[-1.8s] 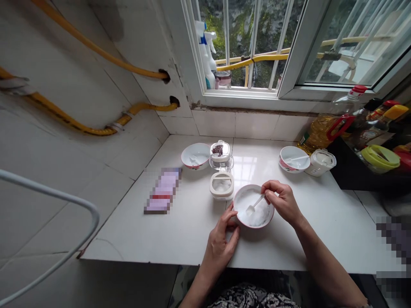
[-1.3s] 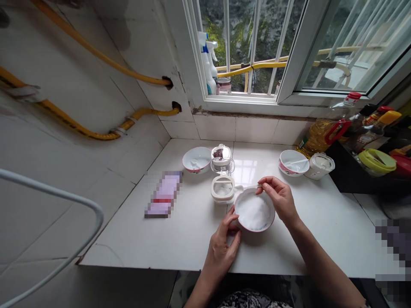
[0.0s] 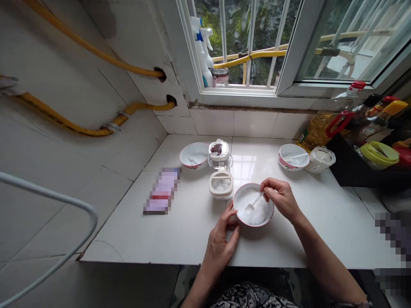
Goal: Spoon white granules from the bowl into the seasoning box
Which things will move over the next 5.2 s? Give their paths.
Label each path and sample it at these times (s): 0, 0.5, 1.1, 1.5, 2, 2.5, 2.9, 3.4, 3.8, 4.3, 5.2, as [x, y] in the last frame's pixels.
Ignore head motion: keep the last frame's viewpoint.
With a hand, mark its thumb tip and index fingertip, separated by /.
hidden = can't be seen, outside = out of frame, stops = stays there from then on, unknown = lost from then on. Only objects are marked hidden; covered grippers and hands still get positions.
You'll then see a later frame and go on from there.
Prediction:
small white plastic spoon: [254, 204] [252, 204] [242, 179] [234, 180] [247, 208] [253, 200] [245, 187] [235, 182] [248, 204] [250, 202] [231, 180]
right hand: [266, 190]/[262, 194] [262, 192]/[258, 200] [256, 177]/[253, 178] [252, 186]/[241, 187] [254, 200]/[250, 204] [264, 188]/[260, 191] [258, 179]/[255, 180] [253, 187]/[241, 187] [254, 199]/[250, 204] [262, 191]/[256, 196] [246, 184]/[238, 184]

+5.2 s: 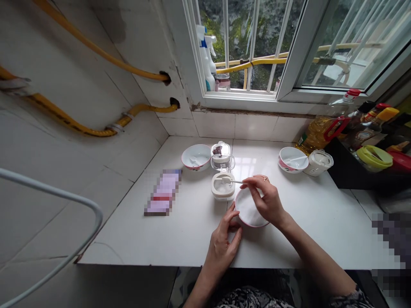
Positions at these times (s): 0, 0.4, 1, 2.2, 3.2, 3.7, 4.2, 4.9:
small white plastic spoon: [234, 181] [248, 188] [249, 202] [238, 182] [251, 197] [244, 183] [242, 181] [249, 203]
right hand: [248, 185]/[241, 185] [262, 186]/[254, 190] [259, 194]/[255, 200] [255, 187]/[245, 188] [263, 188]/[259, 192] [259, 180]/[255, 180] [259, 187]/[249, 187] [259, 196]/[254, 202]

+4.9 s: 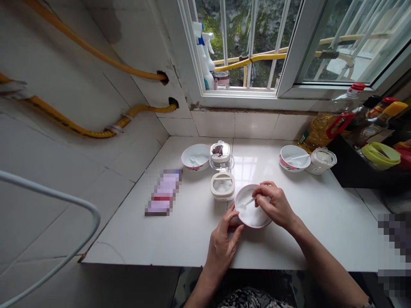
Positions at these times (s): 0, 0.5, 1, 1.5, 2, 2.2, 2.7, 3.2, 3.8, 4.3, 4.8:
small white plastic spoon: [249, 203] [258, 202] [257, 206] [253, 192] [228, 187] [241, 186] [249, 212] [254, 203] [253, 206] [253, 208] [248, 187]
right hand: [259, 196]/[254, 202] [268, 192]/[263, 197] [268, 192]/[264, 196] [266, 182]/[263, 184] [247, 193]/[235, 196] [257, 189]/[249, 191] [254, 203]/[250, 209] [264, 192]/[259, 197] [264, 192]/[260, 196] [262, 196]/[258, 202] [263, 179]/[260, 181]

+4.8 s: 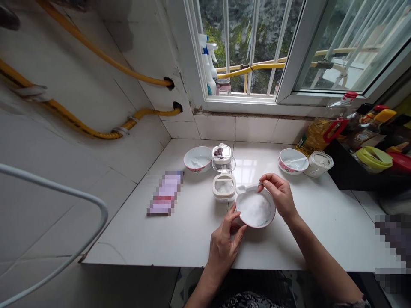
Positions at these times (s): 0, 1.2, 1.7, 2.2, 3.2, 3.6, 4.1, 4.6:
small white plastic spoon: [249, 187] [252, 203] [247, 187] [237, 182] [252, 201] [244, 185] [246, 188] [246, 202]
right hand: [263, 181]/[260, 182] [264, 193]/[260, 198] [261, 181]/[259, 182] [254, 189]/[245, 190] [263, 190]/[259, 193] [258, 181]/[256, 181] [260, 187]/[255, 191] [255, 195]/[250, 200]

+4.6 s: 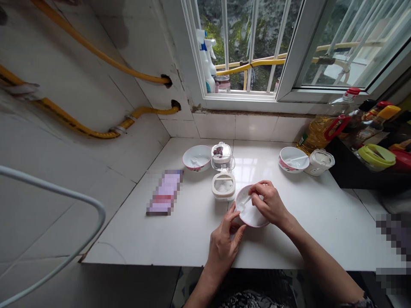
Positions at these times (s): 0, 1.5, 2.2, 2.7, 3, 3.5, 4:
small white plastic spoon: [246, 201] [252, 197] [243, 185] [249, 207] [255, 201] [245, 185] [240, 182]
right hand: [255, 194]/[250, 199] [263, 186]/[259, 190] [259, 186]/[252, 188] [257, 197]/[253, 204] [266, 189]/[262, 193] [259, 181]/[256, 182] [257, 186]/[250, 187]

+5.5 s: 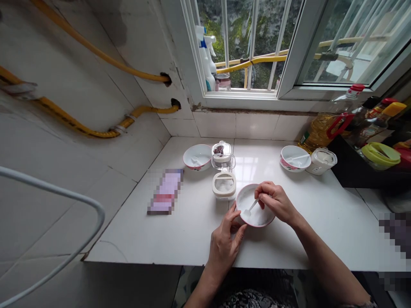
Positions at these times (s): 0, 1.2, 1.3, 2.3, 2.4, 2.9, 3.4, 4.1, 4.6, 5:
small white plastic spoon: [252, 206] [250, 191] [255, 201] [258, 201] [258, 197] [233, 184] [264, 203] [263, 203] [237, 179] [252, 190]
right hand: [262, 196]/[258, 204] [264, 189]/[257, 194] [266, 195]/[260, 201] [269, 187]/[266, 192] [268, 186]/[265, 189] [249, 189]/[239, 191] [273, 195]/[267, 201] [272, 187]/[268, 192] [253, 183]/[249, 182] [265, 187]/[260, 191]

